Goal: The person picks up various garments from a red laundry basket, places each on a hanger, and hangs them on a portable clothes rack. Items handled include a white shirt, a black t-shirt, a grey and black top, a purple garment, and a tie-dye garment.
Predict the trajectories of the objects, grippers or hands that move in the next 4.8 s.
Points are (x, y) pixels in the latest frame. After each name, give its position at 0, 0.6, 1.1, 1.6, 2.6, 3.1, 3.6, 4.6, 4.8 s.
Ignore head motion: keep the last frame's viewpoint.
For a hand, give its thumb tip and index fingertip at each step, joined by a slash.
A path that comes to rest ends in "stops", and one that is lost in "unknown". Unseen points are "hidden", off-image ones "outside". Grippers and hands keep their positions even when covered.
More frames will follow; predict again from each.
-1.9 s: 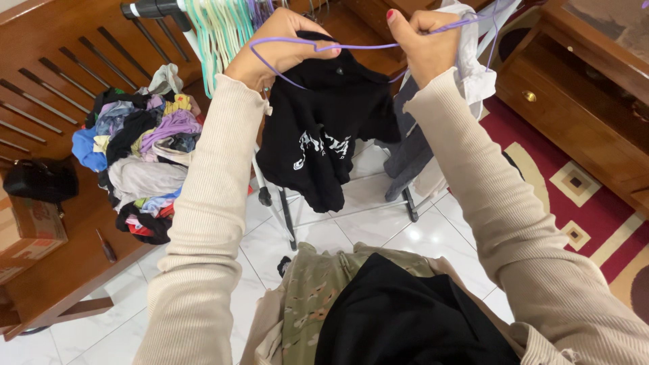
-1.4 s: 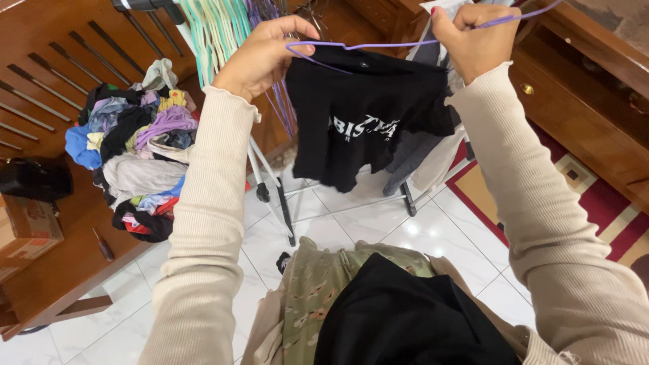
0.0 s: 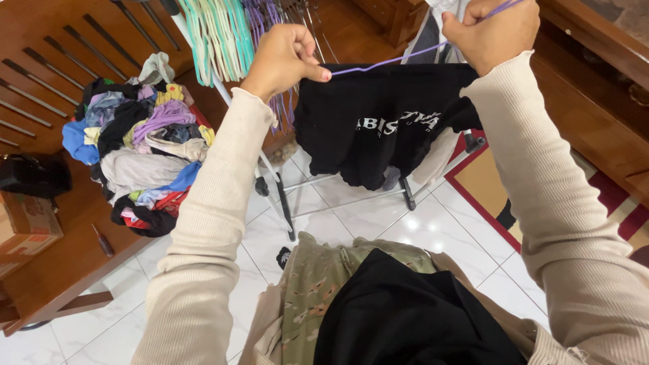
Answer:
black t-shirt with white lettering: (380, 120) (383, 125) (383, 126) (388, 126) (386, 128) (393, 135) (394, 137) stops
purple hanger: (441, 49) (433, 52) (430, 64) (436, 74) (428, 84) (421, 77) (438, 76) (434, 67) (444, 64)
left hand: (325, 74)/(305, 59) (326, 79)/(303, 70) (325, 72)/(304, 66) (331, 74)/(310, 68) (349, 71)/(332, 62) (360, 85)/(344, 74) (346, 82)/(330, 73) (343, 100)/(346, 83) (330, 96)/(333, 81)
right hand: (456, 26)/(473, 43) (446, 28)/(465, 47) (428, 62)/(435, 58) (437, 72)/(442, 68) (420, 89)/(430, 84) (415, 80)/(427, 76) (440, 74)/(442, 71) (432, 63)/(443, 64) (451, 60)/(458, 58)

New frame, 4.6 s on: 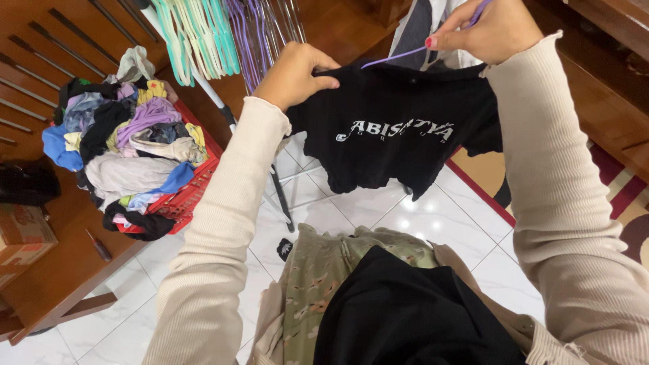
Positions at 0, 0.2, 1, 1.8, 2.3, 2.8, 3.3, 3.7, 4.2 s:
black t-shirt with white lettering: (396, 127) (396, 121) (402, 105) (391, 104) (394, 93) (398, 84) (414, 87) (433, 91) (426, 98)
purple hanger: (431, 47) (442, 42) (434, 11) (408, 28) (351, 9) (360, 5) (373, 9) (422, 21) (433, 21)
left hand: (336, 84)/(339, 67) (322, 81)/(326, 65) (358, 45)/(357, 42) (323, 50)/(332, 45) (322, 30)/(324, 24) (347, 14)/(351, 6) (351, 62)/(341, 13) (333, 43)/(330, 36) (353, 32)/(349, 23)
right hand: (429, 42)/(440, 43) (449, 38)/(456, 36) (500, 11)/(505, 8) (515, 40)/(521, 33) (531, 23)/(548, 18) (500, 39)/(517, 29) (526, 19)/(533, 18) (563, 24)/(573, 24) (540, 31)/(551, 21)

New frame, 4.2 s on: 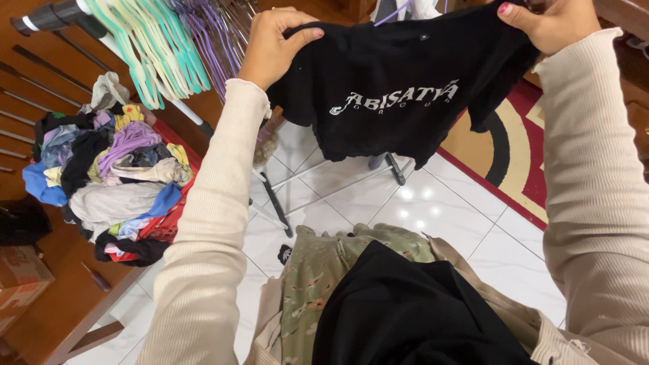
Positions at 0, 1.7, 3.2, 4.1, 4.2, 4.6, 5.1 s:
black t-shirt with white lettering: (401, 89) (419, 68) (413, 63) (392, 56) stops
left hand: (319, 32)/(315, 23) (328, 98)/(319, 72) (333, 102)/(319, 71) (330, 105)/(328, 90) (322, 92)/(320, 100) (215, 78)/(241, 106) (150, 134)/(184, 147)

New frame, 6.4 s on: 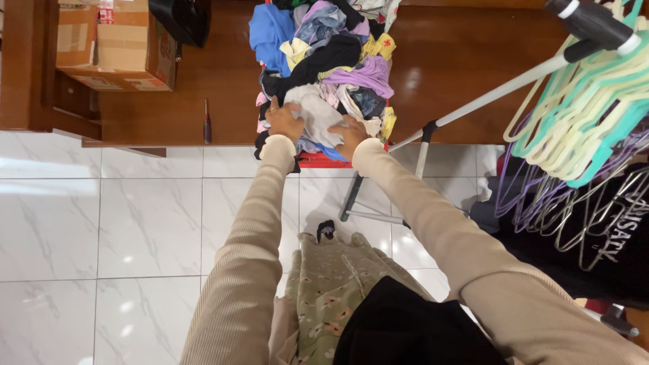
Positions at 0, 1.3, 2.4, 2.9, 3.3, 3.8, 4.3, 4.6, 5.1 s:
grey and black top: (316, 112) (366, 84) hidden hidden hidden (239, 44) (199, 95) (184, 99) (125, 90)
pale yellow garment: (294, 52) (294, 52) hidden hidden hidden hidden hidden (330, 68) (344, 69)
left hand: (301, 120)/(298, 108) (353, 88)/(356, 64) unknown
right hand: (341, 148)/(329, 131) (374, 90)/(377, 80) (377, 59)/(413, 4) (344, 100)/(393, 41) (349, 88)/(364, 60) (345, 86)/(352, 62) (330, 71)/(327, 56) (368, 57)/(373, 58) (390, 77)/(387, 85)

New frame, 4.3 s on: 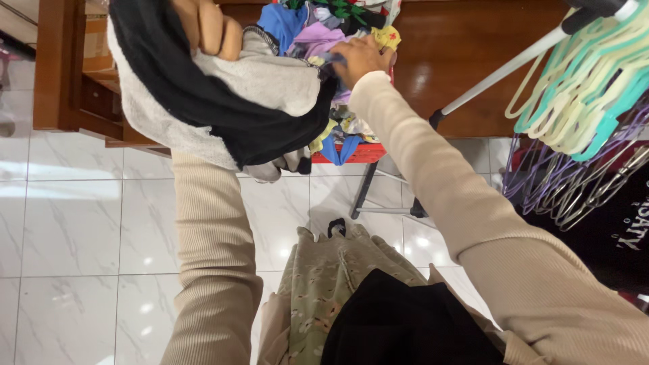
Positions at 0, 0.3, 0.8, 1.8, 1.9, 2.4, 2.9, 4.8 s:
grey and black top: (223, 96) (210, 101) (161, 96) (231, 68) (247, 65) (321, 98) (313, 112) (315, 87)
pale yellow garment: hidden (339, 55) (354, 57) (341, 33) stops
left hand: (180, 8)/(184, 6) (161, 11)/(165, 9) (135, 14)/(140, 10) (118, 2)/outside outside (331, 59)/(315, 55) (319, 88)/(316, 79) (343, 7)/outside
right hand: (340, 65)/(336, 52) (376, 51)/(382, 52) (401, 69)/(399, 77) (342, 72)/(332, 47) (351, 51)/(342, 32) (342, 50)/(336, 33) (344, 73)/(327, 42) (321, 73)/outside

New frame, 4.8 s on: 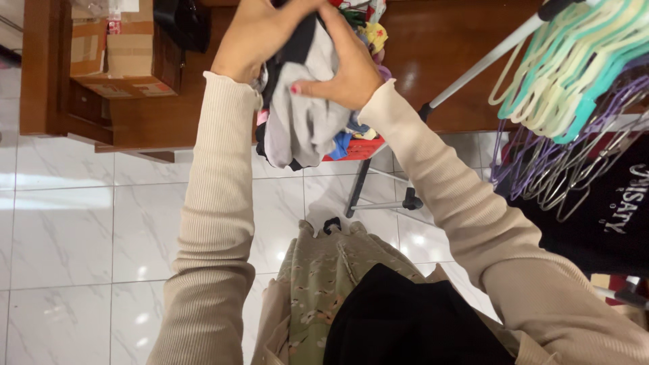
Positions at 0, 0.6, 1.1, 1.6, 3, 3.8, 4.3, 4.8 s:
grey and black top: (302, 91) (327, 81) (319, 70) hidden (456, 147) (464, 117) (463, 114) (461, 122)
metal wire hanger: hidden hidden hidden hidden (571, 107) outside outside (588, 130)
left hand: (325, 12)/outside (310, 11)/outside unknown
right hand: (307, 78)/(327, 3) (369, 52)/(371, 39) (397, 81)/(401, 56) (415, 132)/(408, 121) (575, 120)/(575, 105) (648, 199)/(610, 218) outside unknown

